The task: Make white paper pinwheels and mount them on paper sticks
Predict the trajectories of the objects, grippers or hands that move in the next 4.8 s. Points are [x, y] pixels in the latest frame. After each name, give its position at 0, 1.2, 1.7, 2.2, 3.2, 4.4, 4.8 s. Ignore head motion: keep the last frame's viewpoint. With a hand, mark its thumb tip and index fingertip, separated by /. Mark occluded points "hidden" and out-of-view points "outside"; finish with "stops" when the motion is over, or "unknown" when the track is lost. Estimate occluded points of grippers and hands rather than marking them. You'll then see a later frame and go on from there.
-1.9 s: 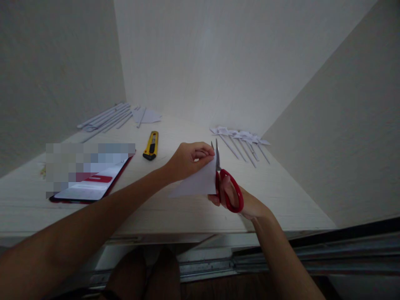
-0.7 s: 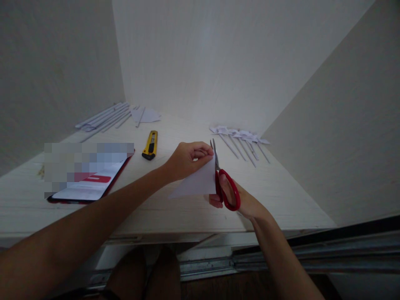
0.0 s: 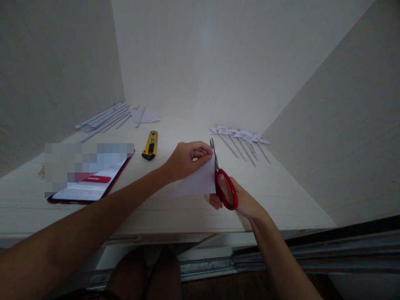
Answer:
red-handled scissors: [218, 172] [231, 163] [230, 164] [244, 157] [235, 159] [205, 167] [206, 165]
folded white paper triangle: [201, 181] [199, 169] [202, 166] [212, 157] [199, 126] [191, 118] [192, 119]
left hand: [212, 158]/[213, 156] [206, 146]/[208, 129] [209, 146]/[204, 145] [211, 148]/[209, 143] [207, 151]/[205, 132] [205, 140]/[197, 120] [206, 142]/[198, 122]
right hand: [217, 173]/[219, 193] [217, 170]/[222, 168] [212, 171]/[222, 169] [222, 162]/[231, 161] [221, 163]/[222, 160] [208, 168]/[189, 172] [209, 167]/[192, 171]

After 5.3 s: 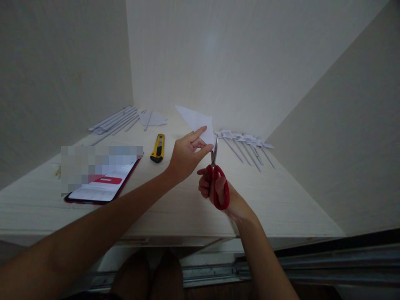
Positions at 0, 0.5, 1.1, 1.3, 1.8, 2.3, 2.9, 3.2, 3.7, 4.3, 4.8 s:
right hand: [218, 173]/[199, 176] [218, 173]/[199, 176] [217, 173]/[200, 176] [217, 171]/[202, 177] [216, 169]/[203, 179] [214, 169]/[207, 181] [212, 169]/[208, 181] [212, 169]/[210, 182] [212, 168]/[209, 182] [215, 167]/[209, 186] [214, 168]/[211, 186]

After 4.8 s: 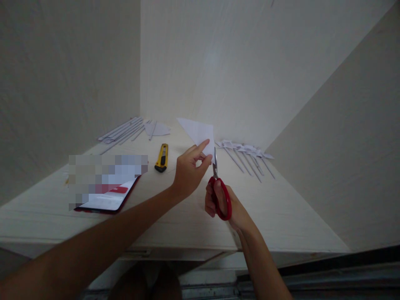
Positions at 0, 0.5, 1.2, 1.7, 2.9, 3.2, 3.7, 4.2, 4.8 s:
red-handled scissors: [217, 181] [216, 181] [217, 186] [238, 187] [220, 179] [247, 176] [225, 172] [230, 150] [232, 137]
folded white paper triangle: [201, 134] [201, 134] [196, 129] [201, 129] [199, 129] [196, 128] [196, 130] [213, 143] [220, 151]
left hand: [211, 156]/[210, 140] [210, 157]/[211, 140] [208, 151]/[206, 135] [209, 150]/[211, 141] [205, 146]/[207, 137] [203, 144]/[204, 136] [202, 145]/[205, 141] [217, 158]/[218, 154] [221, 166]/[222, 162]
right hand: [217, 179]/[214, 197] [216, 178]/[212, 198] [218, 191]/[210, 199] [226, 187]/[230, 186] [217, 184]/[220, 183] [230, 170]/[236, 171] [211, 167]/[208, 176] [222, 157]/[217, 152] [221, 154]/[218, 163]

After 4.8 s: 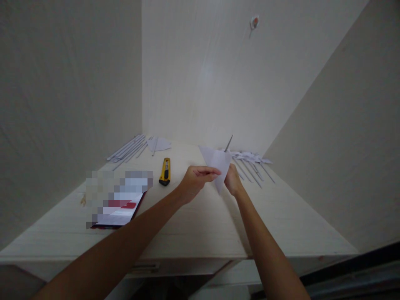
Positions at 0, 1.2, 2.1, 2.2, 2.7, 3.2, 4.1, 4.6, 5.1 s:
red-handled scissors: [227, 149] [229, 147] [221, 193] [221, 192] [219, 191] [218, 194] [215, 179] stops
folded white paper triangle: [217, 163] [216, 160] [197, 147] [197, 147] [197, 148] [195, 149] [199, 151] [201, 151] [203, 152]
left hand: [219, 176]/[220, 173] [216, 172]/[217, 170] [203, 159]/[204, 155] [203, 159]/[203, 154] [202, 159]/[202, 155] [201, 159]/[201, 155] [206, 162]/[207, 158] [208, 163]/[209, 159] [210, 165]/[211, 161]
right hand: [219, 164]/[217, 173] [209, 175]/[213, 168] [236, 214]/[209, 201] [238, 212]/[210, 201] [234, 210]/[210, 202] [231, 213]/[210, 204] [223, 190]/[205, 186] [224, 191]/[207, 185] [232, 193]/[206, 185]

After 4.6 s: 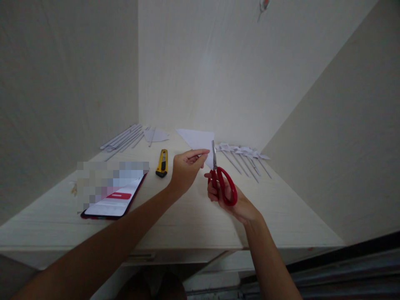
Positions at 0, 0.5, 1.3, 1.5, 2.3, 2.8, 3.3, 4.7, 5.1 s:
red-handled scissors: [216, 172] [218, 172] [218, 174] [219, 175] [218, 175] [218, 176] [217, 176] [217, 177] [216, 181]
right hand: [224, 184]/[207, 177] [233, 186]/[206, 178] [232, 186]/[206, 178] [226, 181]/[206, 177] [220, 180]/[206, 176] [219, 181]/[208, 183] [218, 182]/[206, 183] [217, 183]/[208, 187] [215, 186]/[208, 191]

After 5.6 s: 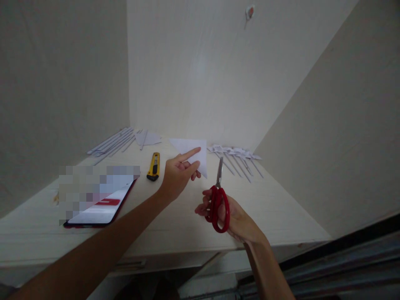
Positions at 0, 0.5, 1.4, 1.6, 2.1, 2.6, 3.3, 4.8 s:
red-handled scissors: [218, 191] [222, 187] [215, 178] [216, 175] [217, 174] [217, 173] [217, 174] [216, 178]
folded white paper triangle: [194, 152] [198, 155] [203, 158] [205, 160] stops
left hand: [202, 162]/[199, 148] [203, 165]/[198, 145] [207, 168]/[202, 147] [209, 170]/[203, 149] [210, 171]/[204, 150] stops
right hand: [220, 207]/[205, 195] [243, 205]/[207, 194] [230, 187]/[204, 188] [233, 183]/[203, 186] [233, 182]/[204, 189] [230, 178]/[206, 187] [219, 172]/[208, 186] [217, 178]/[208, 191]

